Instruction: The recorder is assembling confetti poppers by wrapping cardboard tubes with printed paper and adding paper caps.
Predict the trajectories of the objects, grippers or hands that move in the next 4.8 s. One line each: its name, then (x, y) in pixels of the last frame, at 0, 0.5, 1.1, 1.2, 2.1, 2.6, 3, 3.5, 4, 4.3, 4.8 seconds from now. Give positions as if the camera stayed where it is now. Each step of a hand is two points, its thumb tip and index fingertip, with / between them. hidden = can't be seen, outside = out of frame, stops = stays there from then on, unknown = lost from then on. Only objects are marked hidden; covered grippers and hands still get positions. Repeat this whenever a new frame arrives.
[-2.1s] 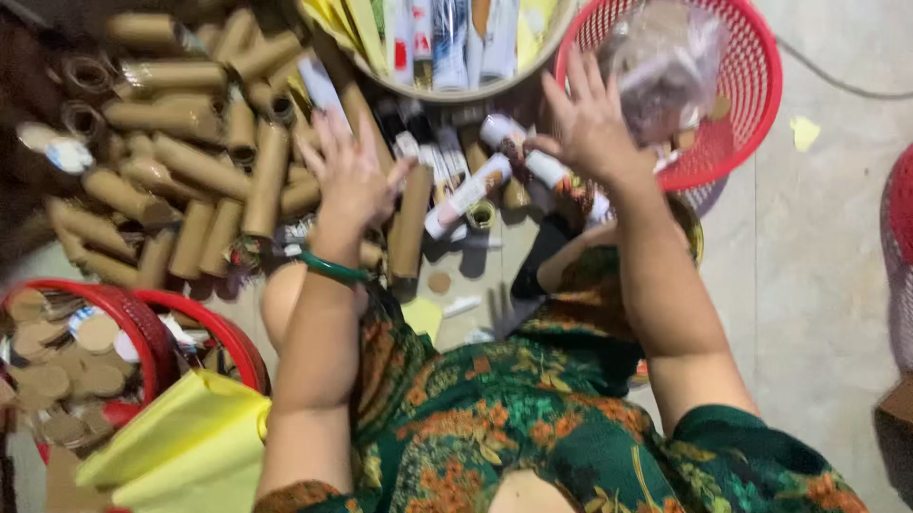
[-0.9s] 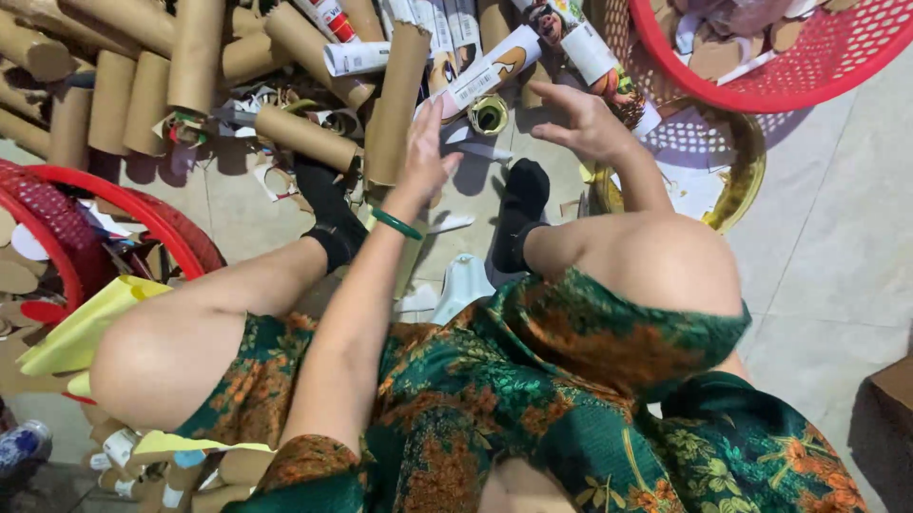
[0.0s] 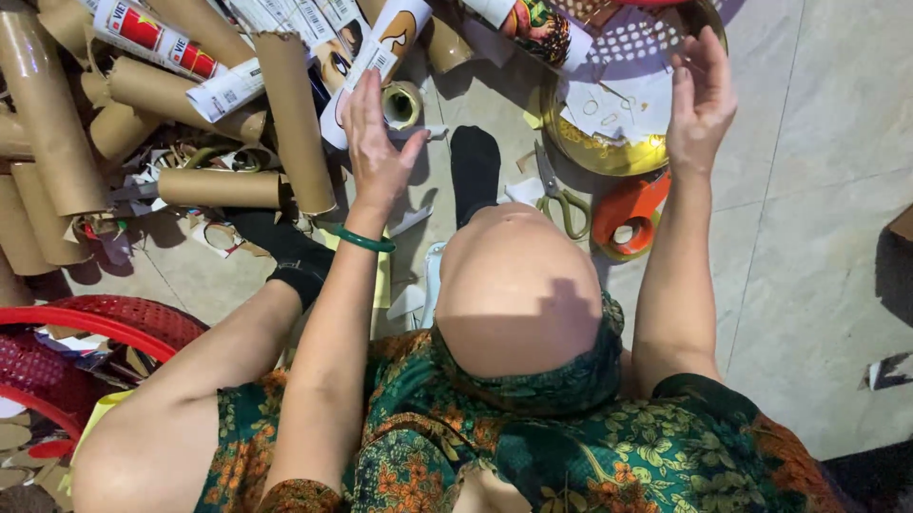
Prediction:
left hand: (426, 136)/(372, 69) (455, 146)/(443, 92) (515, 211)/(516, 146) (494, 218)/(484, 157) (414, 248)/(379, 206) (407, 267)/(368, 222) (413, 266)/(376, 227) (402, 262)/(359, 207) (398, 258)/(336, 204) (394, 252)/(350, 210) (395, 251)/(355, 209)
right hand: (679, 67)/(705, 28) (659, 126)/(676, 90) (595, 183)/(619, 141) (567, 185)/(582, 140) (481, 170)/(467, 122) (474, 156)/(443, 106) (463, 180)/(396, 135) (412, 195)/(343, 178) (408, 224)/(351, 208) stops

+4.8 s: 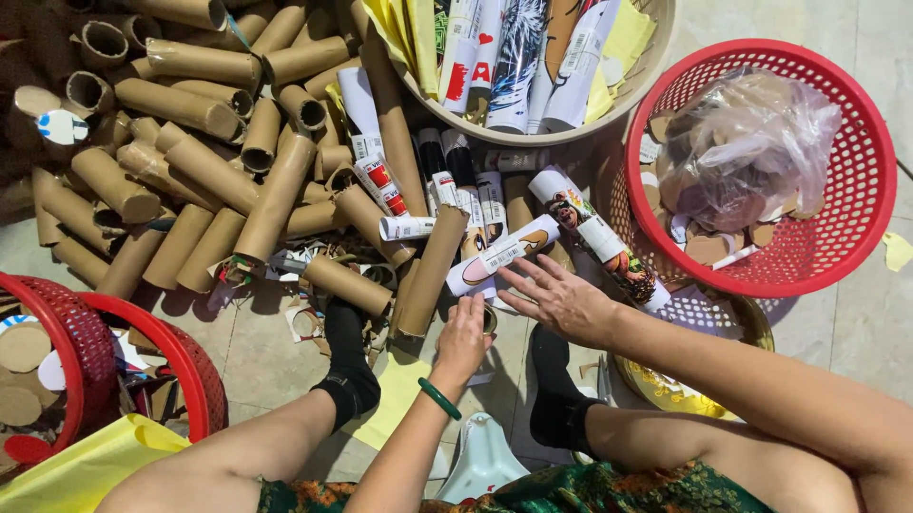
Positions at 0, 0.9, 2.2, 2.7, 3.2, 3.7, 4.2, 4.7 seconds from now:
small gold tape roll: (488, 321) (488, 321) (488, 321) (488, 321) (488, 321) (488, 321) (490, 333) (529, 311)
long brown cardboard tube: (432, 271) (432, 271) (404, 224) (406, 161) (478, 188) stops
paper roll with brown and pink cartoon: (502, 255) (502, 255) (502, 255) (500, 259) (511, 252) (461, 194) (444, 203) (444, 203)
left hand: (489, 340)/(479, 294) (496, 339)/(478, 283) (419, 235)/(393, 213) (470, 275)/(442, 248) (486, 276)/(481, 252) (458, 254)/(437, 224) (501, 362)/(487, 306) (534, 336)/(529, 293)
right hand: (535, 315)/(501, 290) (536, 316)/(501, 290) (546, 316)/(505, 267) (547, 314)/(509, 270) (558, 310)/(528, 276) (561, 290)/(536, 262) (586, 249)/(574, 206) (601, 251)/(587, 198)

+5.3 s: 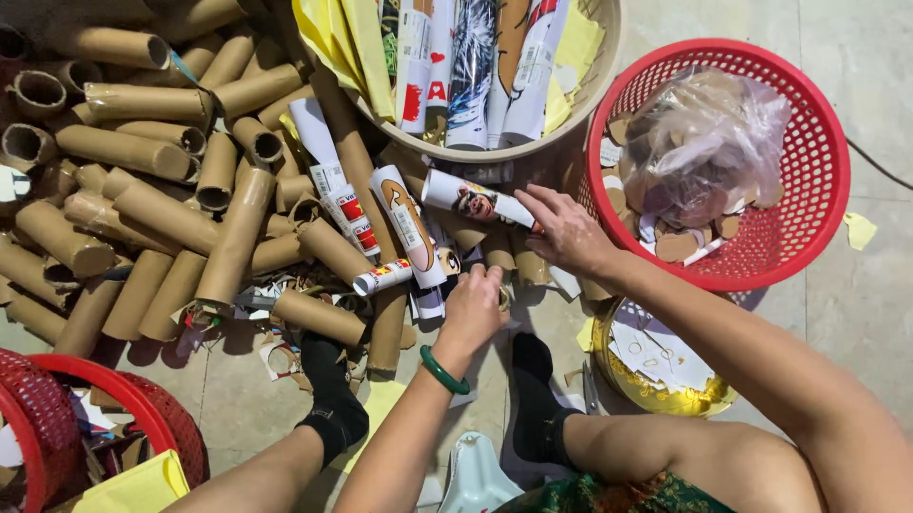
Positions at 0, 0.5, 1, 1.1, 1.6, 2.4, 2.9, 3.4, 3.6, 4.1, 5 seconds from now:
small gold tape roll: (501, 296) (497, 293) (490, 296) (486, 295) (482, 298) (466, 321) stops
paper roll with colourful figure print: (509, 209) (502, 213) (502, 208) (492, 208) (492, 208) (492, 208) (484, 224) (499, 211) (483, 208) (456, 209) (408, 256)
short red and white printed roll: (384, 276) (384, 276) (384, 276) (384, 276) (384, 276) (384, 276) (384, 276) (384, 276) (384, 276) (377, 254) (465, 253)
left hand: (502, 314)/(496, 273) (491, 313)/(488, 267) (493, 309)/(485, 269) (494, 307)/(484, 268) (498, 306)/(487, 269) (444, 298)/(434, 250) (367, 271)/(369, 217) (373, 251)/(367, 204) (359, 206)/(359, 192) (386, 271)/(377, 257) (489, 274)/(451, 231)
right hand: (533, 245)/(521, 191) (530, 264)/(514, 214) (519, 279)/(496, 240) (512, 281)/(491, 243) (501, 281)/(479, 248) (498, 268)/(467, 258) (477, 250)/(440, 221) (539, 234)/(511, 203) (495, 227)/(465, 207) (460, 247)/(433, 216) (497, 209)/(496, 199)

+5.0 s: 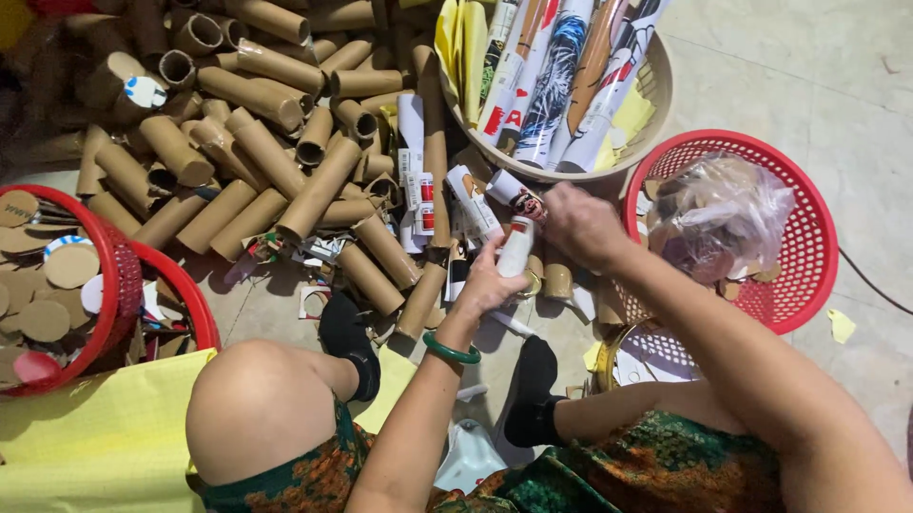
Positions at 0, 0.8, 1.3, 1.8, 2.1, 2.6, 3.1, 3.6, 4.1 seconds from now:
short red and white printed roll: (515, 249) (545, 250) (538, 243) (539, 244) (536, 245) (518, 246) (504, 248) (499, 251) (472, 246)
white barcode label: hidden hidden hidden hidden hidden hidden (523, 253) (519, 254) (518, 232)
left hand: (525, 277)/(499, 236) (545, 239)/(556, 238) (542, 243)/(548, 232) (533, 235)/(544, 222) (554, 253)/(546, 226) (541, 256)/(537, 232) (523, 254)/(525, 232) (519, 259)/(520, 239) (500, 259)/(473, 230)
right hand: (553, 217)/(554, 209) (585, 245)/(586, 234) (549, 238)/(553, 226) (549, 233)/(545, 218) (548, 236)/(549, 233) (548, 231)/(551, 230) (549, 230)/(550, 231) (551, 237)/(549, 231) (567, 224)/(568, 220)

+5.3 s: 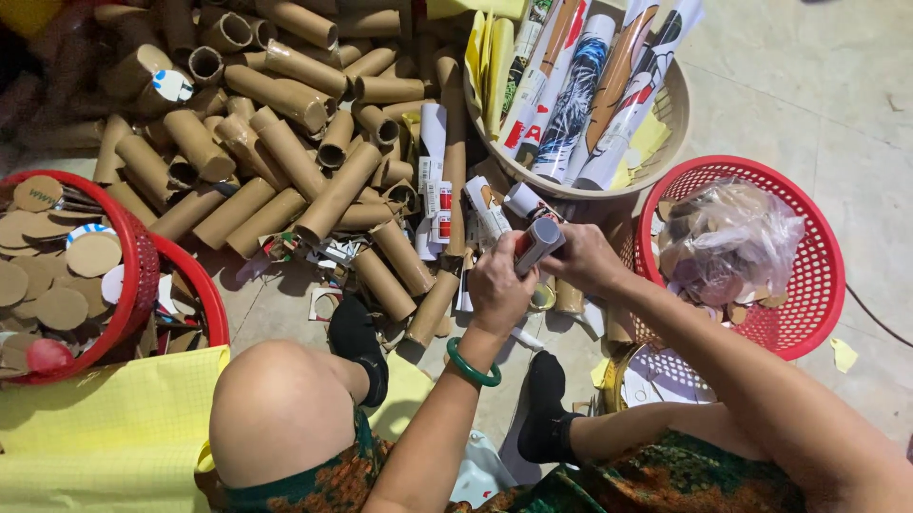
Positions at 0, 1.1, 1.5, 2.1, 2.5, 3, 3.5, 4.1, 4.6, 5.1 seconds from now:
short red and white printed roll: (534, 245) (434, 241) (455, 247) (450, 255) (447, 257) (313, 258) (364, 298) (429, 220) (450, 223) (455, 231)
white barcode label: hidden hidden hidden (478, 221) (471, 224) (493, 199) (487, 222) (548, 201) (531, 211) (528, 225)
short brown cardboard tube: (404, 256) (404, 256) (404, 256) (404, 256) (404, 256) (404, 256) (404, 256) (459, 194) (504, 212) (508, 215)
left hand: (537, 263)/(524, 235) (458, 237)/(452, 227) (476, 240)/(467, 225) (462, 255)/(464, 238) (468, 252)/(460, 230) (347, 253)/(333, 255) (384, 295)/(357, 301) (456, 221)/(450, 210) (476, 233)/(484, 212) (476, 237)/(484, 212)
right hand: (538, 261)/(539, 246) (590, 207)/(593, 203) (487, 239)/(474, 229) (497, 211)/(492, 198) (489, 214)/(484, 201) (513, 193)/(510, 187) (505, 210)/(504, 203) (571, 189)/(574, 175) (549, 194)/(556, 180) (542, 205)/(552, 186)

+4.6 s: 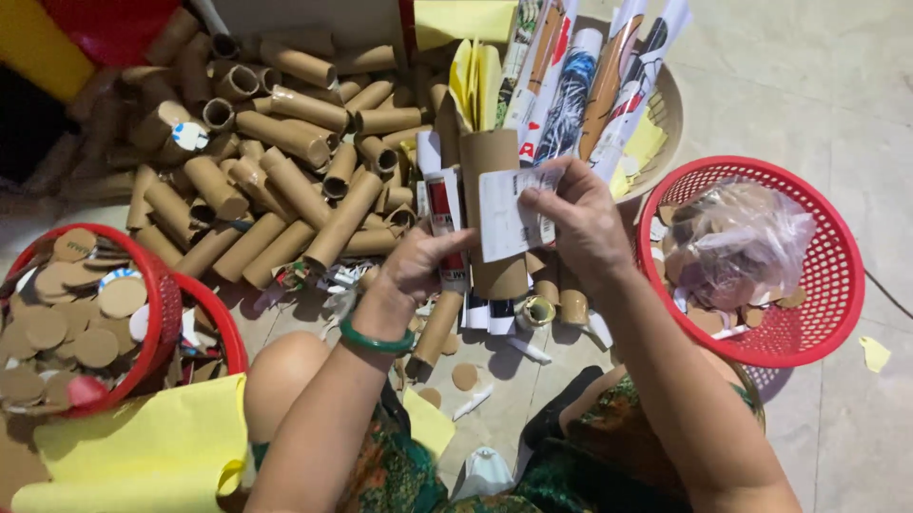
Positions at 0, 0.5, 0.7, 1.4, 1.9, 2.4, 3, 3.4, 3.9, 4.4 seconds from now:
short red and white printed roll: (447, 228) (452, 235) (456, 234) (457, 230) (465, 231) (440, 214) (426, 207) (423, 207) (405, 232) (465, 285)
white barcode label: (518, 211) (516, 223) (520, 221) (507, 214) (519, 220) (505, 235) (494, 247) (491, 264) (494, 276) hidden
short brown cardboard tube: (494, 214) (496, 216) (502, 218) (498, 207) (510, 208) (497, 222) (484, 232) (489, 254) (492, 272) hidden
left hand: (470, 236)/(478, 215) (472, 239)/(479, 215) (478, 242)/(483, 216) (485, 241)/(479, 210) (494, 251)/(485, 225) (472, 236)/(457, 195) (461, 238)/(450, 202) (456, 222)/(447, 196) (437, 235)/(427, 219) (485, 299)/(471, 272)
right hand: (532, 193)/(539, 180) (526, 204)/(536, 185) (528, 203)/(537, 184) (510, 210)/(525, 180) (515, 204)/(513, 183) (483, 251)/(503, 205) (483, 284)/(489, 226) (471, 267)/(472, 230) (482, 266)/(495, 242) (473, 244)/(465, 233)

